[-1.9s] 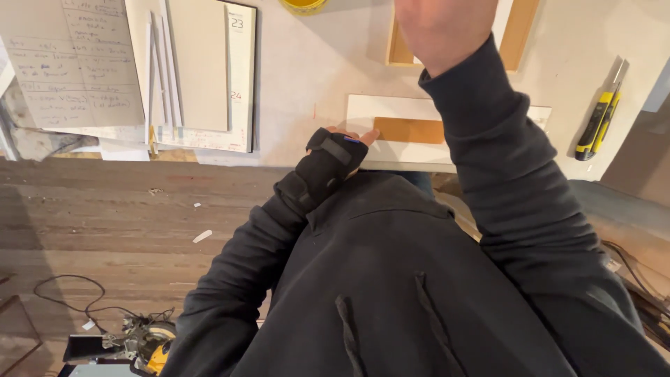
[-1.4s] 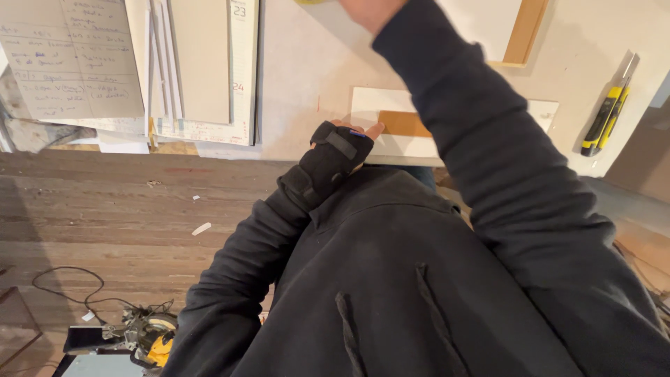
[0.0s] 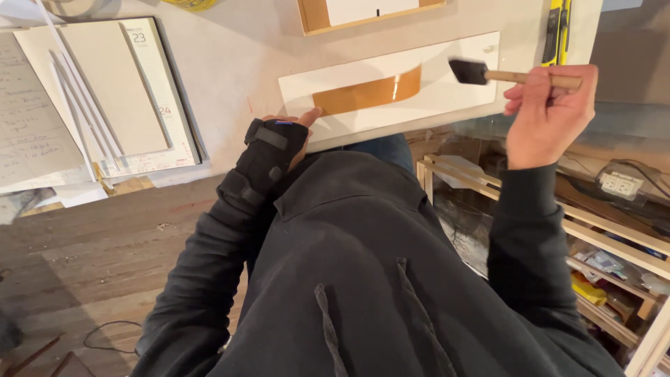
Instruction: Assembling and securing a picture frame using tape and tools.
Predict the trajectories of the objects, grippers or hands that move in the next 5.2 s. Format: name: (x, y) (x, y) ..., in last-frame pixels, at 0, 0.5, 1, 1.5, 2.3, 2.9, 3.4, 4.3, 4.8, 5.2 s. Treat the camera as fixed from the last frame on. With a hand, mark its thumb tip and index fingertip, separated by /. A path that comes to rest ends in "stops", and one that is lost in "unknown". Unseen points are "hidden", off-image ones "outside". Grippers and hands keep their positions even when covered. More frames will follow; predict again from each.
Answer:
foam brush with wooden handle: (500, 75) (394, 93) (468, 80) (373, 89) (382, 105) (554, 94) outside outside (452, 72) (355, 97)
yellow and black utility knife: (556, 29) (556, 29) (556, 29) (556, 29) (556, 29) (556, 29) (556, 29) (500, 108) (517, 81) (527, 69)
left hand: (306, 131)/(317, 111) (304, 136)/(319, 112) (309, 137)/(317, 112) (308, 136)/(319, 111) (312, 133)/(321, 114) (324, 120)/(322, 105) (540, 41)/(551, 27) (552, 120)/(569, 115) (548, 106)/(571, 82) (555, 91)/(574, 73)
right hand: (529, 72)/(529, 75) (407, 79)/(421, 89) (489, 67)/(501, 77) (382, 82)/(395, 90) (390, 97)/(402, 103) (601, 103)/(581, 118) outside outside (439, 83)/(445, 57) (353, 108)/(351, 91)

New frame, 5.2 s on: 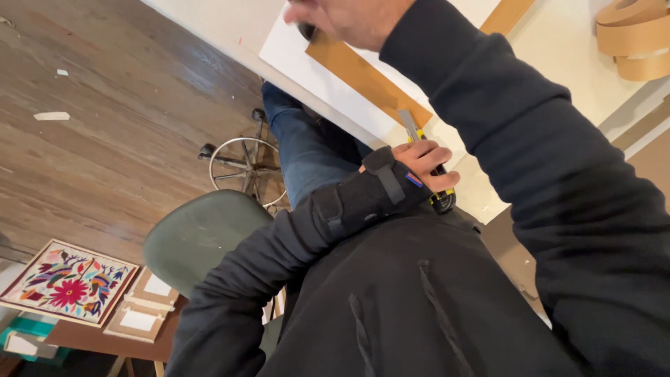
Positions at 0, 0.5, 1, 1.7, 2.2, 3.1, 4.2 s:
foam brush with wooden handle: (306, 23) (341, 81) (374, 83) (346, 73) (366, 64) (420, 94) (424, 145)
yellow and black utility knife: (427, 159) (426, 162) (425, 162) (421, 167) (424, 163) (435, 209) (334, 92)
left hand: (434, 183)/(455, 178) (432, 187)/(453, 181) (431, 188)/(449, 184) (429, 189)/(448, 185) (430, 187)/(447, 184) (422, 220)/(460, 219) (329, 94)/(372, 83)
right hand: (295, 29)/(307, 15) (314, 71)/(330, 55) (349, 74)/(364, 59) (323, 63)/(339, 49) (346, 55)/(362, 42) (432, 110)/(434, 103) (432, 163)/(436, 159)

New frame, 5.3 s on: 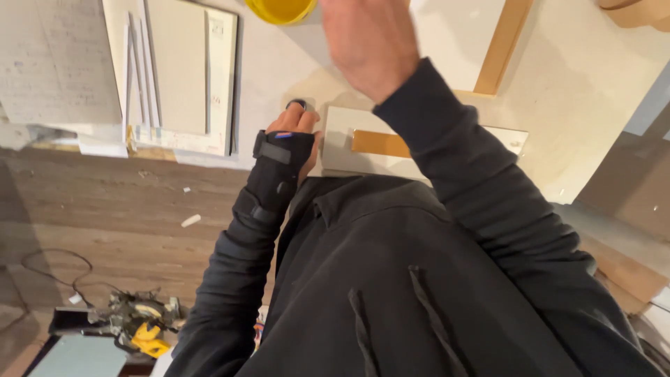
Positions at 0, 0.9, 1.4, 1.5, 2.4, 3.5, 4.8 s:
brown paper tape strip: (385, 145) (393, 137) (392, 138) (393, 137) (413, 67) stops
yellow and black utility knife: (297, 107) (315, 126) stops
left hand: (318, 137)/(314, 121) (316, 128)/(327, 129) (326, 132)/(335, 129) (328, 129)/(340, 127) (350, 60)/(344, 62) (350, 64)/(336, 66) (350, 64)/(339, 66)
right hand: outside/(337, 9) (463, 151)/(462, 138) (455, 142)/(455, 139) (457, 140)/(457, 138) (480, 86)/(479, 89) (481, 80)/(483, 86) (482, 80)/(482, 84)

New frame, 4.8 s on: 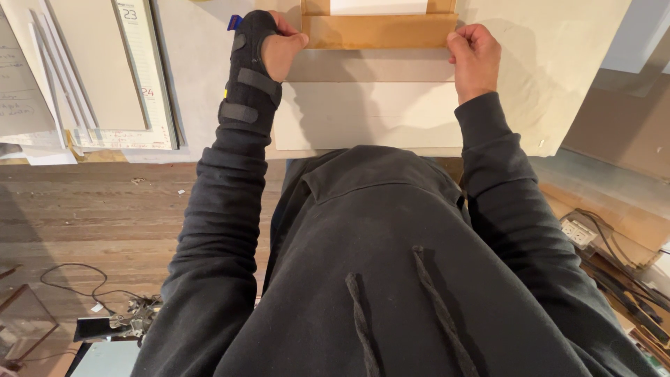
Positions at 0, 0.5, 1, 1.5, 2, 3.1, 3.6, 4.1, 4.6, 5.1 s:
brown paper tape strip: (379, 31) (377, 33) (377, 32) (377, 30) (375, 31) (375, 33) (377, 32) (379, 34) (383, 35) (392, 38)
left hand: (302, 37)/(292, 42) (306, 82)/(312, 63) (318, 103)/(314, 89) (318, 104)/(313, 91) (353, 100)/(348, 98) (351, 101)/(352, 95) (353, 102)/(350, 95) (348, 98)/(346, 94) (395, 92)/(396, 94) (404, 99)/(405, 92)
right hand: (453, 35)/(455, 40) (449, 35)/(451, 41) (451, 33)/(452, 39) (450, 33)/(452, 38) (450, 31)/(452, 37) (448, 35)/(451, 40) (449, 37)/(452, 41) (450, 37)/(454, 42) (454, 37)/(457, 43) (466, 42)/(468, 46)

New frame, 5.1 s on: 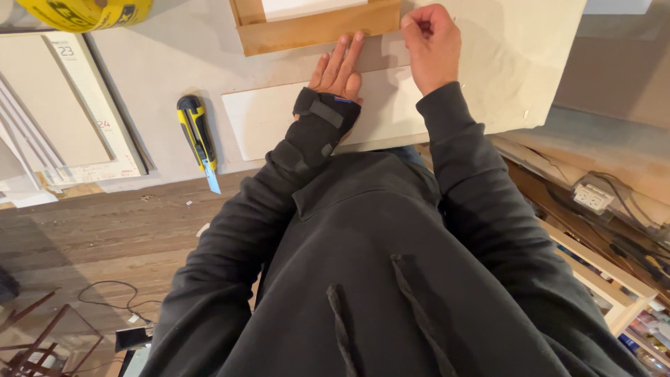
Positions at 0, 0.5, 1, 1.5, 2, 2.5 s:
left hand: (353, 91)/(350, 85) (396, 111)/(381, 85) (399, 110)/(386, 81) stops
right hand: (407, 19)/(411, 22) (445, 15)/(448, 20) (430, 25)/(429, 0) (424, 30)/(418, 7) (425, 29)/(417, 5) (425, 31)/(418, 12)

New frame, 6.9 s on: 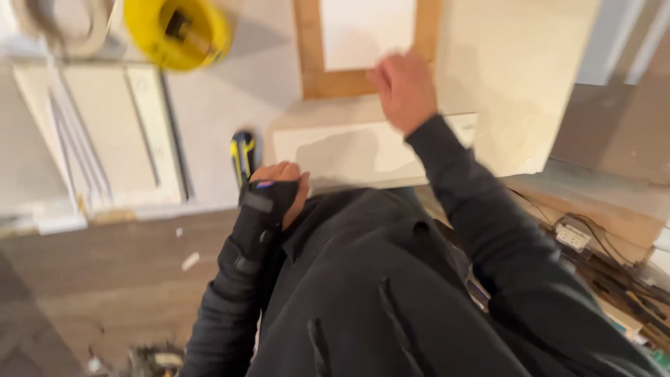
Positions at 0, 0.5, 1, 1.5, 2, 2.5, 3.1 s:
wooden picture frame: (366, 29) (366, 29) (366, 29) (366, 29) (366, 29) (366, 29) (343, 43)
grey cloth: hidden hidden hidden (468, 157) (442, 135) (410, 59) (309, 94)
left hand: (306, 174)/(294, 184) (326, 172)/(328, 143) (446, 142)/(448, 90) (463, 165)/(444, 166) (244, 56)/(247, 77) (261, 60)/(265, 76) (284, 52)/(282, 64)

